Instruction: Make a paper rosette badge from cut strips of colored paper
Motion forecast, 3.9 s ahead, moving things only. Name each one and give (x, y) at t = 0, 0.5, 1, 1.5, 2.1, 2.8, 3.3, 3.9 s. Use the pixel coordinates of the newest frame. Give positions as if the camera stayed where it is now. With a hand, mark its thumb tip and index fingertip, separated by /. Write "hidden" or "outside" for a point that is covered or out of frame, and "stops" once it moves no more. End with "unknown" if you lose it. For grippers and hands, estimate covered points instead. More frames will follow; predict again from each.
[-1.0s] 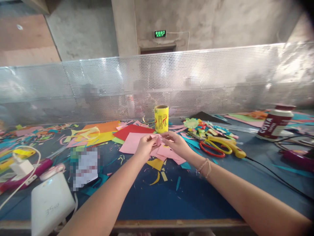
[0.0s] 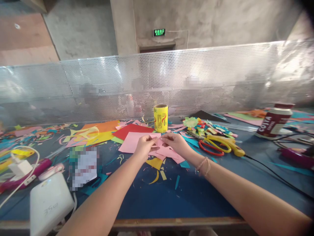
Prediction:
left hand: (160, 137)/(156, 140) (161, 138)/(158, 141) (159, 135)/(158, 138) (154, 133)/(154, 138) (153, 132)/(153, 138) (157, 134)/(153, 140) (159, 136)/(157, 140) (159, 137)/(157, 140)

